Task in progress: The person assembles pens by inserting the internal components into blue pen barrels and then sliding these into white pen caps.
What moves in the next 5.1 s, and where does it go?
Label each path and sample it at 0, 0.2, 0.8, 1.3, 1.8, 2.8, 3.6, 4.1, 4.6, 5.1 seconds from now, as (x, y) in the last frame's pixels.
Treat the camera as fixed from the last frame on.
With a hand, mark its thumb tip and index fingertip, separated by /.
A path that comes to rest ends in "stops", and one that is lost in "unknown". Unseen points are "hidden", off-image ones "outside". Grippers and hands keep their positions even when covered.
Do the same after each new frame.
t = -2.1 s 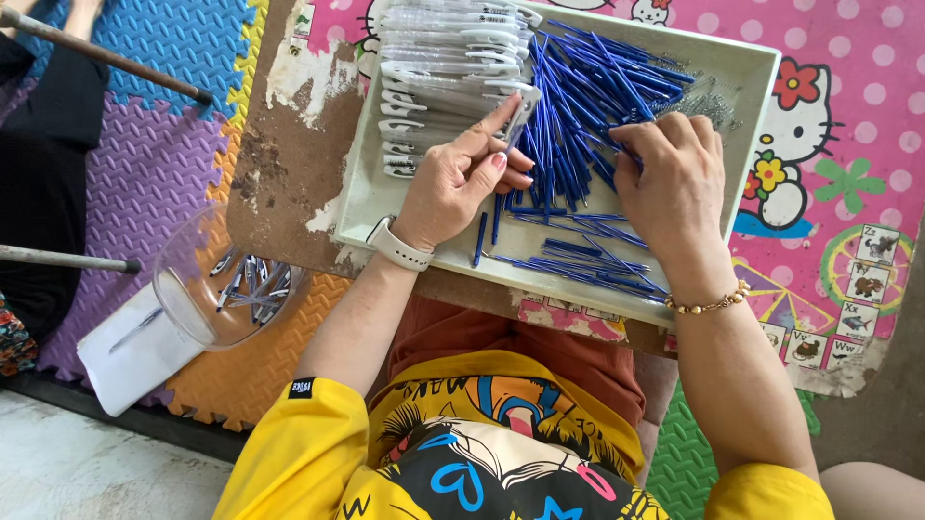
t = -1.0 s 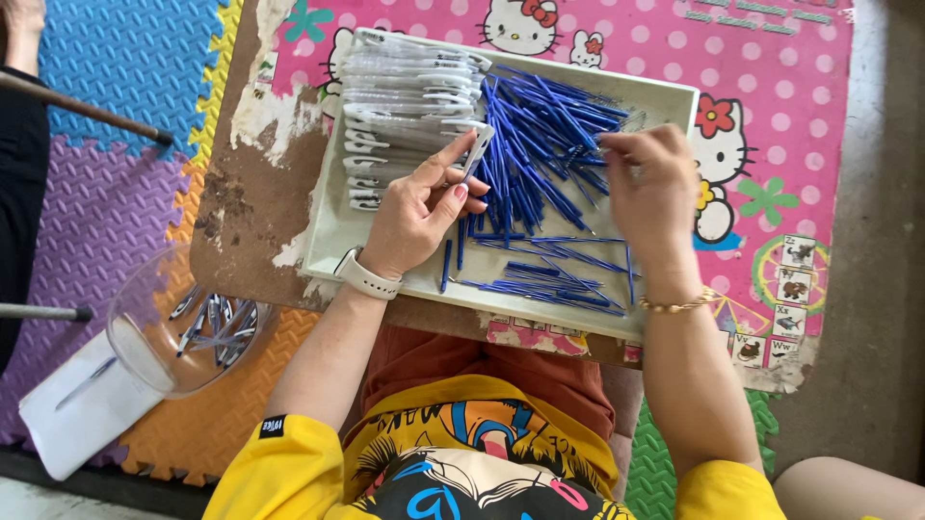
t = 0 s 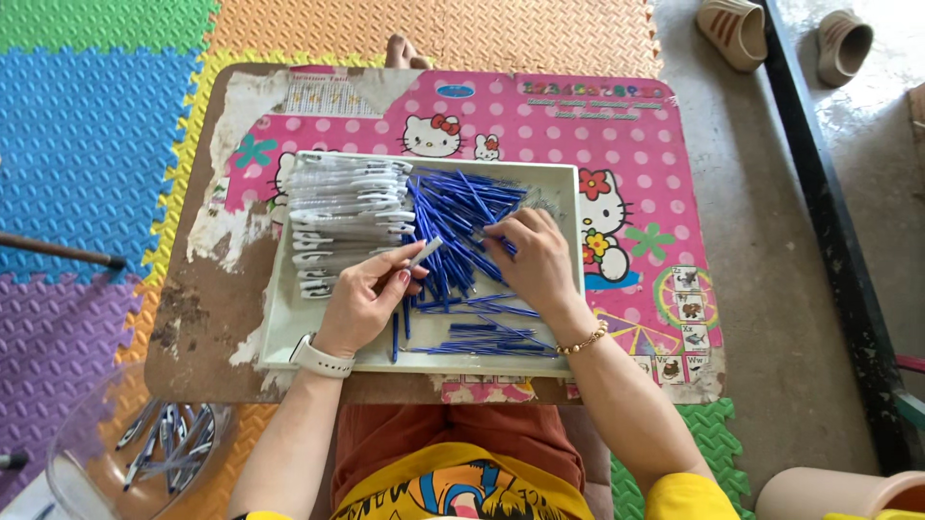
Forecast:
white pen barrel with clip: (421, 257) (425, 263) (428, 269) (429, 270) (429, 271) (423, 262) (391, 230) (403, 240) (418, 260) (424, 268)
short blue pen plunger: hidden hidden hidden hidden hidden hidden hidden (449, 260) (460, 245) (479, 254)
left hand: (405, 275)/(423, 244) (411, 276)/(428, 251) (415, 279)/(433, 257) (418, 281)/(435, 259) (416, 281)/(434, 260) (407, 271)/(422, 253) (385, 258)/(384, 216) (397, 266)/(388, 221) (405, 278)/(416, 249) (409, 279)/(423, 256)
right hand: (486, 241)/(488, 235) (471, 255)/(472, 249) (460, 262)/(453, 258) (459, 260)/(452, 257) (459, 263)/(452, 259) (466, 246)/(459, 241) (441, 288)/(424, 285) (455, 258)/(456, 253) (467, 249)/(461, 239) (476, 253)/(464, 246)

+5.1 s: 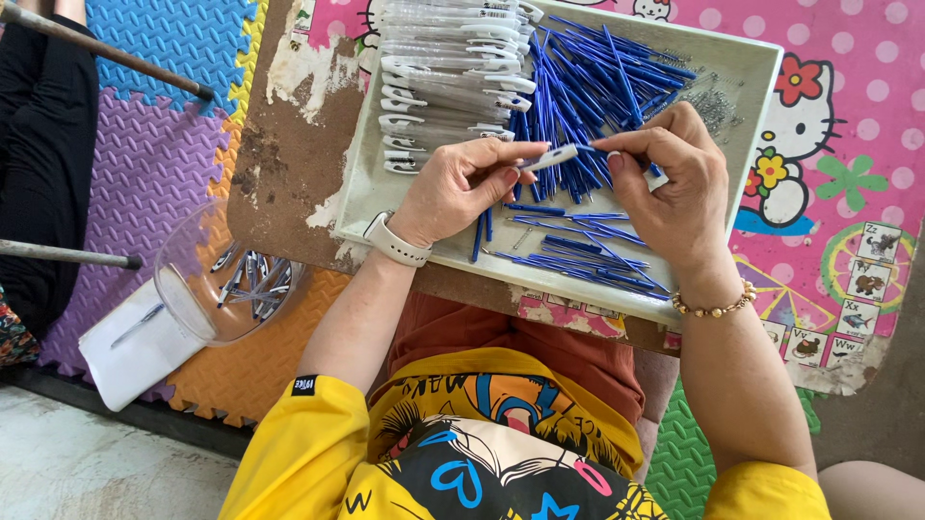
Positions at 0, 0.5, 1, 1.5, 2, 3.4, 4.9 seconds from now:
white pen barrel with clip: (542, 160) (543, 167) (543, 162) (543, 161) (549, 161) (532, 139) (527, 129)
short blue pen plunger: (619, 155) (608, 147) (597, 145) (595, 145) (602, 143) (577, 108) (569, 93)
left hand: (519, 171)/(544, 144) (523, 176)/(549, 156) (522, 174)/(549, 153) (523, 173)/(550, 153) (526, 174)/(553, 152) (513, 147)/(533, 139) (508, 140)/(530, 139)
right hand: (614, 153)/(601, 141) (599, 153)/(627, 128) (609, 138)/(610, 139) (605, 135)/(608, 142) (619, 131)/(622, 135) (563, 220)/(570, 207) (559, 186)/(562, 162)

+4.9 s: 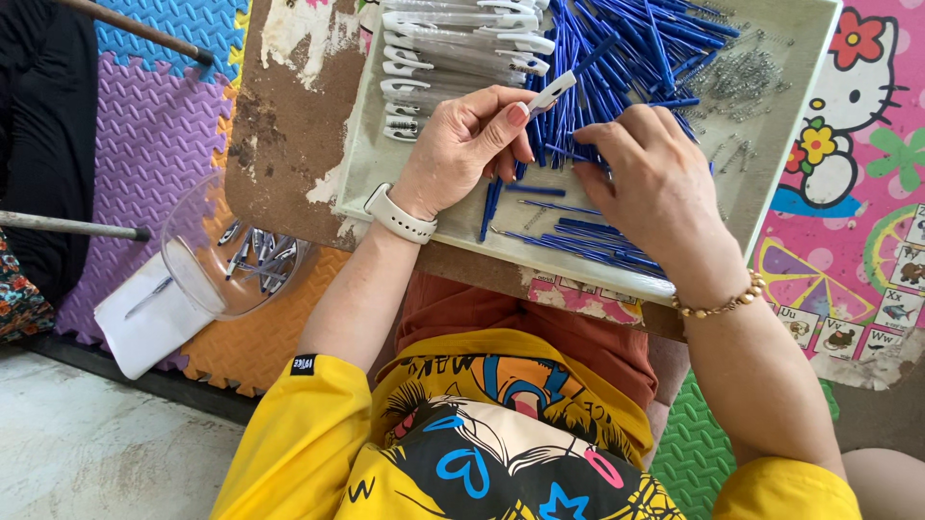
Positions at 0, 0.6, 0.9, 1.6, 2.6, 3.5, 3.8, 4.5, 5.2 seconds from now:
white pen barrel with clip: (545, 98) (546, 100) (546, 98) (548, 100) (566, 122) (565, 132) (563, 137) (566, 137) (533, 100)
short blue pen plunger: (594, 56) (604, 55) (605, 53) (597, 55) (621, 80) (617, 85) (612, 83) (639, 104) (562, 200)
left hand: (523, 111)/(547, 110) (525, 110)/(545, 105) (525, 111)/(545, 105) (526, 111)/(548, 115) (549, 145)/(556, 131) (552, 160)/(559, 138) (558, 168)/(557, 141) (549, 151)/(560, 155) (530, 120)/(532, 113)
right hand: (578, 163)/(582, 137) (600, 153)/(591, 102) (632, 128)/(614, 125) (601, 141)/(598, 142) (594, 126)/(589, 119) (596, 129)/(591, 131) (597, 128)/(595, 129) (645, 93)/(633, 94) (580, 159)/(587, 134)

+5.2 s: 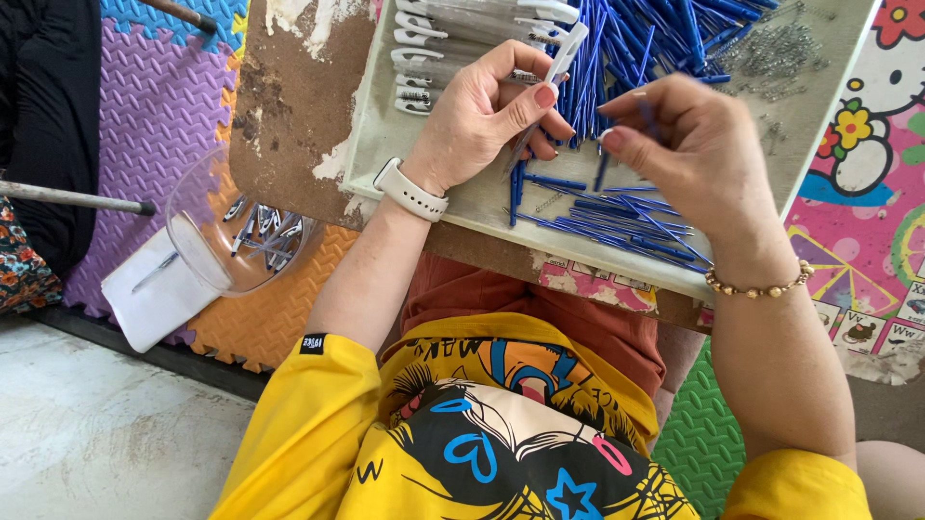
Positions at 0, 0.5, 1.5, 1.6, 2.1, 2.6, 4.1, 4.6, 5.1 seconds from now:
white pen barrel with clip: (555, 72) (554, 75) (553, 72) (550, 71) (580, 112) (582, 120) (581, 118) (592, 110) (591, 115)
short blue pen plunger: hidden hidden (573, 173) (565, 176) (682, 85) (660, 90) (628, 101) (646, 85) (636, 94)
left hand: (551, 95)/(552, 87) (551, 95)/(553, 87) (550, 96)/(553, 87) (547, 94)/(553, 86) (558, 133)/(580, 119) (561, 137)/(580, 124) (564, 137)/(583, 123) (561, 134)/(589, 109) (564, 129)/(587, 122)
right hand: (601, 138)/(609, 112) (605, 143)/(593, 115) (572, 185)/(568, 155) (578, 186)/(575, 153) (692, 82)/(708, 79) (661, 88)/(701, 68) (622, 100)/(631, 102) (652, 82)/(645, 83) (640, 89)/(636, 91)

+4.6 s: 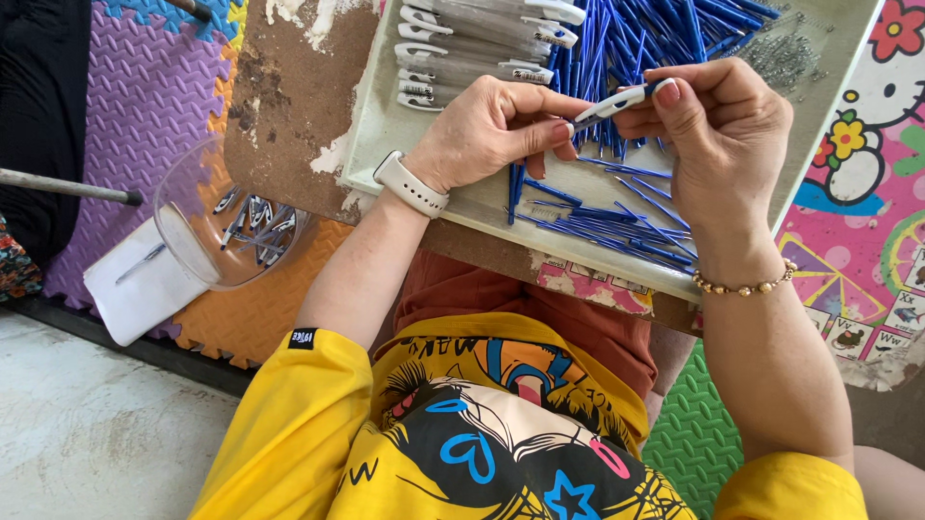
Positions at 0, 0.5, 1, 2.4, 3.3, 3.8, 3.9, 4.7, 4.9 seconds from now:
white pen barrel with clip: hidden hidden hidden (541, 59) (604, 66) (609, 80) (608, 81) (601, 107) (604, 117)
left hand: (569, 133)/(597, 109) (573, 127)/(594, 121) (214, 99)/(250, 109) (542, 69)/(539, 46) (591, 79)/(599, 58) (597, 98)/(608, 70) (597, 95)/(607, 70) (603, 107)/(613, 91) (607, 113)/(610, 107)
right hand: (662, 83)/(654, 84) (649, 90)/(644, 92) (671, 84)/(660, 85) (817, 43)/(815, 36) (713, 111)/(727, 99) (726, 85)/(720, 55) (723, 78)/(733, 43) (648, 121)/(650, 105) (643, 130)/(656, 111)

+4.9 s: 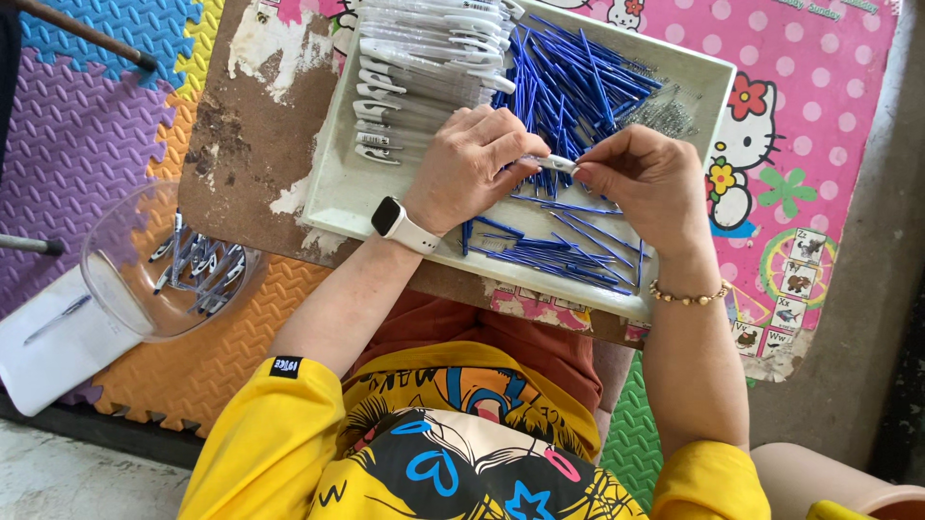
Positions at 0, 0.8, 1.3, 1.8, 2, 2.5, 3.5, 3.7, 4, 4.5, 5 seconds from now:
white pen barrel with clip: (542, 162) (534, 134) (526, 117) (532, 127) (534, 133) (536, 137) (536, 132) (537, 133) (538, 137) stops
thin blue ink refill: hidden hidden (567, 150) (629, 124) (642, 126) (640, 124) (514, 139) (516, 138) stops
short blue pen plunger: hidden hidden hidden hidden hidden hidden (609, 137) (603, 135) (618, 132) (583, 135) (589, 136)
left hand: (544, 159)/(546, 154) (535, 145)/(531, 128) (527, 135)/(520, 118) (534, 139)/(536, 115) (536, 142)/(541, 117) (535, 148)/(543, 123) (537, 143)/(542, 120) (536, 144)/(545, 119) (538, 147)/(544, 124) (540, 149)/(542, 123) (542, 150)/(549, 129)
right hand: (574, 172)/(582, 158) (588, 137)/(588, 131) (550, 153)/(570, 137) (602, 136)/(616, 126) (640, 122)/(654, 116) (632, 118)/(650, 115) (598, 140)/(616, 122) (597, 132)/(591, 121) (605, 139)/(599, 113) (583, 150)/(577, 129) (603, 144)/(592, 123)

